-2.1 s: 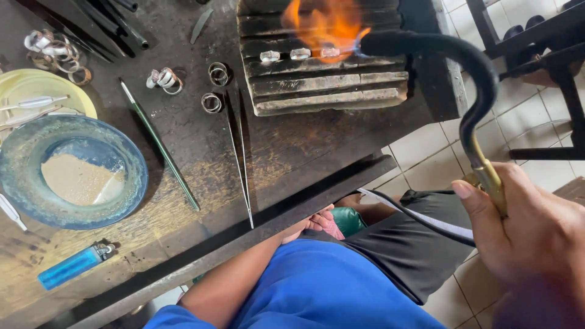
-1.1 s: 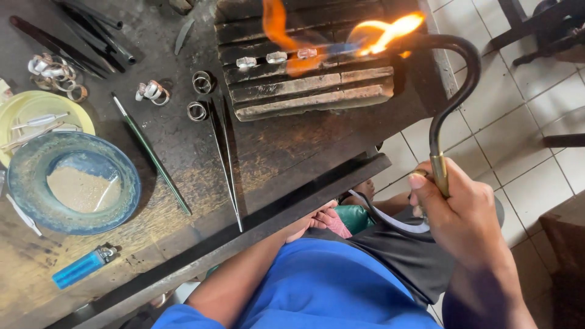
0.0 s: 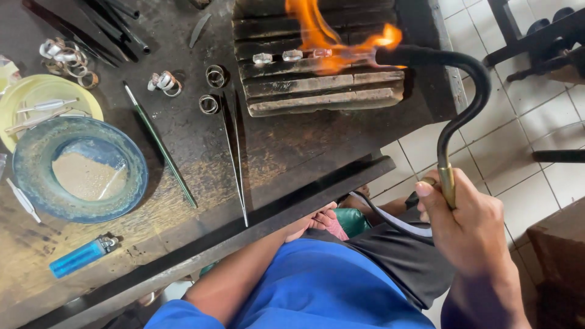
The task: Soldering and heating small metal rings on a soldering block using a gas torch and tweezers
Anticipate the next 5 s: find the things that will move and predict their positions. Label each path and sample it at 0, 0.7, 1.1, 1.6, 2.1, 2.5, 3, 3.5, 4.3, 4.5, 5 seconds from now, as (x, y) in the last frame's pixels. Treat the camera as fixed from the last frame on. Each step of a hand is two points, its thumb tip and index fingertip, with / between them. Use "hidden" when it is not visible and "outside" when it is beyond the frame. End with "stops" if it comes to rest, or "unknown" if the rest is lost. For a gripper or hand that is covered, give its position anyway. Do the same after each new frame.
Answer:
gas torch with curved black neck and brass handle: (448, 131) (455, 130) (453, 132) (455, 134) (461, 134) (468, 135) (463, 133) (447, 132) (432, 130) (422, 132) (531, 141)
left hand: (334, 203)/(334, 208) (332, 205)/(337, 208) (329, 207)/(337, 207) (323, 210)/(336, 206) (323, 208)/(336, 207) (323, 209)/(335, 207) (320, 206)/(335, 209) (322, 215)/(335, 219) (324, 212)/(334, 221) (324, 215)/(334, 222) (319, 216)/(335, 212)
right hand: (425, 184)/(428, 186) (434, 187)/(439, 192) (438, 191)/(439, 181) (438, 191)/(445, 191) (444, 192)/(451, 191) (452, 196)/(462, 193) (461, 193)/(473, 185) (460, 192)/(470, 184) (459, 189)/(476, 176) (452, 190)/(469, 176) (472, 192)/(472, 194)

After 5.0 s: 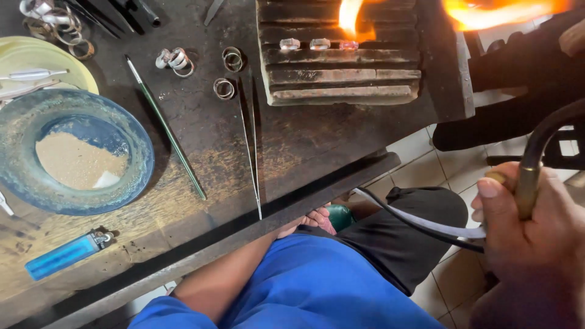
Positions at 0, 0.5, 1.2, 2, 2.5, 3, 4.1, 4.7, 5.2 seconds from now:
gas torch with curved black neck and brass handle: (543, 133) (462, 122) (436, 111) (517, 119) (459, 121) (461, 118) (458, 111) stops
long steel tweezers: (250, 148) (250, 148) (250, 148) (250, 148) (250, 148) (249, 139) (206, 176) (248, 74) (283, 59)
left hand: (313, 208)/(327, 205) (326, 199)/(329, 200) (324, 193)/(331, 197) (342, 215)/(342, 219) (279, 244)/(271, 221) (269, 200)/(268, 182) (250, 155)/(247, 139) (331, 54)/(335, 29) (352, 41)/(359, 17)
right hand: (486, 179)/(483, 181) (432, 173)/(427, 182) (418, 164)/(416, 172) (469, 161)/(462, 160) (432, 169)/(429, 173) (433, 164)/(430, 166) (436, 160)/(431, 166) (429, 154)/(429, 156) (427, 150)/(428, 151)

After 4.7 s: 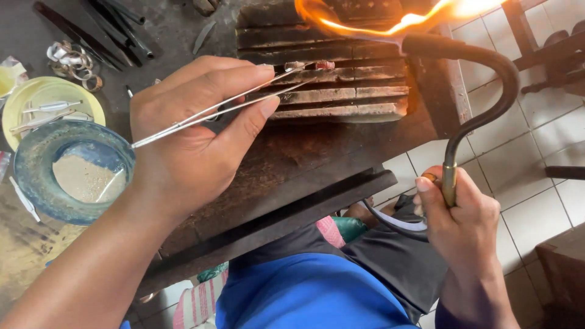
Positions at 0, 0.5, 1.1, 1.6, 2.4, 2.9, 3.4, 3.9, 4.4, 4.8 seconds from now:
gas torch with curved black neck and brass handle: (459, 133) (458, 131) (459, 136) (453, 141) (449, 143) (450, 144) (449, 145) (438, 149) (428, 159) (429, 161)
long steel tweezers: (218, 110) (253, 92) (215, 92) (207, 109) (213, 114) (209, 118) (165, 150) (251, 176) (267, 181) (271, 182)
small silver ring: (324, 66) (326, 67) (327, 85) (310, 101) (310, 105) stops
left hand: (274, 96)/(271, 74) (299, 81)/(300, 59) (282, 84)/(281, 76) (260, 107)/(259, 100) (260, 116)/(257, 105) (252, 121)/(250, 106) (211, 140)/(203, 123) (257, 175)/(248, 157) (278, 180)/(269, 162) (282, 182)/(272, 164)
right hand: (424, 179)/(426, 181) (423, 174)/(426, 175) (423, 178)/(426, 178) (420, 184)/(423, 184) (417, 189)/(421, 190) (419, 191)/(422, 192) (420, 192)/(420, 197) (413, 199)/(416, 200) (407, 208)/(409, 212) (408, 210)/(410, 215)

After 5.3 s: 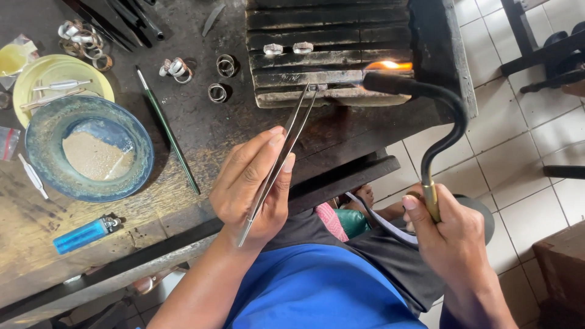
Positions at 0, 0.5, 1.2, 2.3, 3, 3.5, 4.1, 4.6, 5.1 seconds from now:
gas torch with curved black neck and brass handle: (432, 152) (449, 150) (424, 149) (437, 149) (433, 150) (437, 154) (456, 150) (417, 147) (415, 146)
long steel tweezers: (277, 164) (279, 163) (281, 161) (281, 153) (284, 154) (278, 155) (279, 157) (288, 153) (283, 156)
left hand: (291, 159)/(282, 141) (293, 156)/(284, 138) (290, 156)/(282, 140) (293, 149)/(284, 130) (296, 149)/(288, 131) (289, 151)/(281, 134) (289, 152)/(284, 135) (302, 148)/(296, 129) (297, 152)/(287, 132)
right hand: (410, 198)/(412, 204) (419, 195)/(419, 198) (410, 197)/(425, 208) (412, 195)/(413, 199) (409, 194)/(410, 199) (412, 193)/(411, 200) (420, 186)/(418, 194) (400, 194)/(402, 197) (398, 191)/(401, 196)

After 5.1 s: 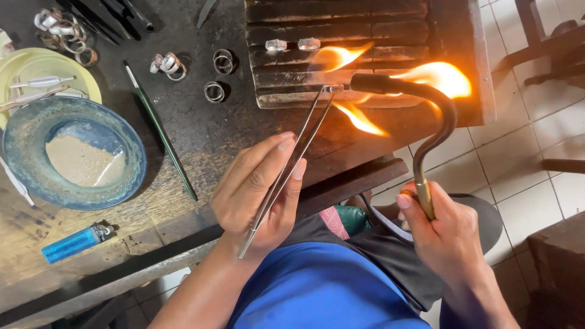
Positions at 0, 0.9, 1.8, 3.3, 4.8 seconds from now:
gas torch with curved black neck and brass handle: (423, 150) (440, 152) (437, 153) (455, 157) (455, 167)
right hand: (405, 197)/(407, 201) (412, 196)/(413, 200) (411, 197)/(410, 201) (423, 201)/(424, 202) (426, 209)/(428, 204)

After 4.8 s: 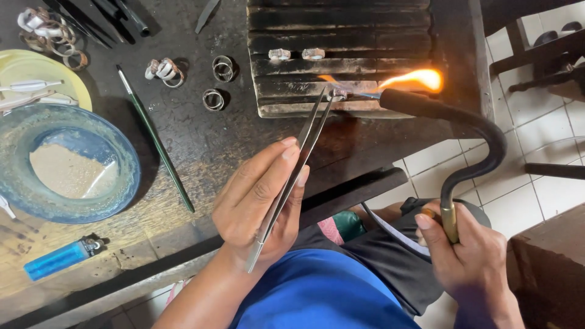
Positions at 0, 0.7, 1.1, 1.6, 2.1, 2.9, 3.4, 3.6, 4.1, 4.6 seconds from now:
gas torch with curved black neck and brass handle: (454, 177) (459, 168) (462, 167) (433, 175) (458, 175) (457, 179) (452, 175) (454, 173) (450, 172) (444, 170)
long steel tweezers: (291, 175) (296, 185) (307, 173) (277, 174) (261, 175) (270, 186) (279, 179) (285, 173) (282, 170) (296, 180)
small silver ring: (336, 95) (343, 94) (347, 97) (333, 99) (324, 98) (315, 103) (322, 100) (327, 97) stops
left hand: (303, 172)/(296, 155) (312, 181)/(305, 159) (324, 156)/(322, 144) (291, 162)/(287, 147) (274, 167)/(266, 153) (282, 184)/(273, 168) (295, 171)/(285, 158) (299, 165)/(290, 152) (296, 164)/(287, 151) (308, 176)/(301, 160)
right hand: (425, 219)/(427, 213) (427, 210)/(428, 210) (430, 209)/(432, 206) (413, 217)/(415, 213) (421, 210)/(420, 211) (418, 214)/(421, 209) (418, 213)/(418, 211) (420, 211)/(420, 212) (418, 210)/(420, 210) (421, 214)/(422, 210)

